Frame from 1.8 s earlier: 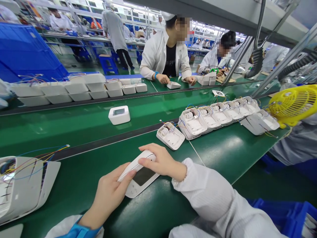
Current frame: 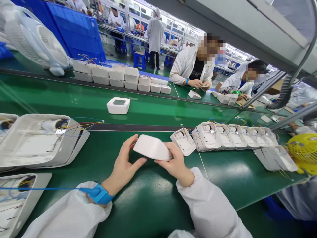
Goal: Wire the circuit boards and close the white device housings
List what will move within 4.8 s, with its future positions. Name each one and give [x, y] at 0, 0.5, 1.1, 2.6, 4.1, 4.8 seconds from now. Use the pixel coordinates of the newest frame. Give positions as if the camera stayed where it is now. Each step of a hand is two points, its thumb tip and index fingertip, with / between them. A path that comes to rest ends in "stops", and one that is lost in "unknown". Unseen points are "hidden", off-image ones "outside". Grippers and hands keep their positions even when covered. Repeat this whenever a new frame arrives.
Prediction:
white device with display screen: [152, 148] [156, 158] [159, 148] [108, 95] stops
white housing base with wires: [184, 141] [184, 141] [184, 141] [184, 141] [183, 156] [242, 162]
left hand: [145, 156]/[138, 137] [152, 164]/[144, 147] [149, 159]/[141, 139] [152, 124]/[151, 120] [152, 125]/[152, 123] [152, 126]/[152, 124]
right hand: [153, 162]/[158, 146] [153, 165]/[151, 151] [158, 157]/[158, 143] [149, 159]/[149, 157] [177, 164]/[177, 164] [231, 162]/[230, 158]

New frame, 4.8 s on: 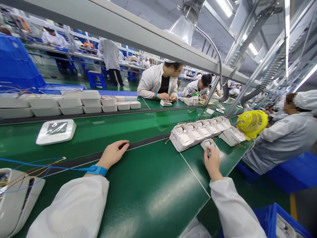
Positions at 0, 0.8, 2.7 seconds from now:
left hand: [128, 144]/[128, 142] [169, 178]/[173, 164] [170, 180]/[174, 165]

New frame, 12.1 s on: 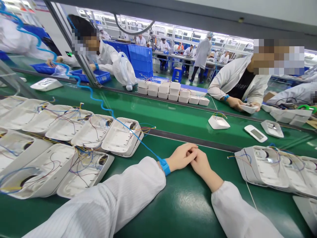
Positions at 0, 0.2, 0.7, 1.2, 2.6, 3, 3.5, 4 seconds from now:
white housing base with wires: [219, 122] [219, 122] [219, 122] [202, 120] [198, 187] stops
white display cover with circuit board: [256, 133] [256, 133] [256, 133] [256, 133] [256, 133] [224, 126] [215, 130] [190, 183]
left hand: [196, 153]/[199, 149] [194, 147]/[196, 141] [193, 146]/[195, 147] [191, 143]/[193, 143] [204, 169]/[203, 166] [203, 167]/[203, 167] [195, 163]/[195, 164] [177, 156]/[190, 153]
right hand: [188, 153]/[185, 153] [192, 147]/[190, 144] [200, 128]/[207, 122] [203, 126]/[205, 126] [207, 137]/[208, 135] [215, 131]/[219, 131] [222, 136]/[223, 130] [216, 156]/[206, 161]

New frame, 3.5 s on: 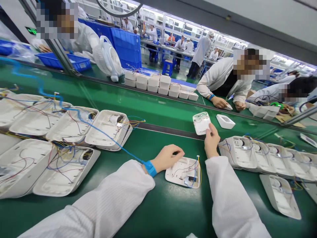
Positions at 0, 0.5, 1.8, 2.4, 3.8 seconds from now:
white display cover with circuit board: [202, 123] [179, 173] [176, 161] stops
left hand: [183, 154]/[184, 155] [166, 147]/[179, 144] [175, 164]/[185, 163] [177, 164]/[183, 157] [180, 169]/[183, 155]
right hand: [208, 129]/[209, 123] [201, 146]/[193, 151] [183, 164]/[183, 166] [188, 157]/[187, 157] [184, 159]/[184, 162]

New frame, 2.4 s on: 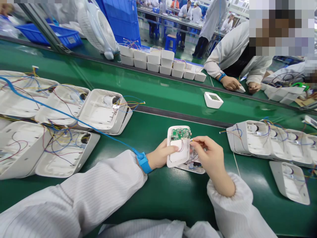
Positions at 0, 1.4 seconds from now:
right hand: [192, 142]/[192, 143] [188, 144]/[188, 148]

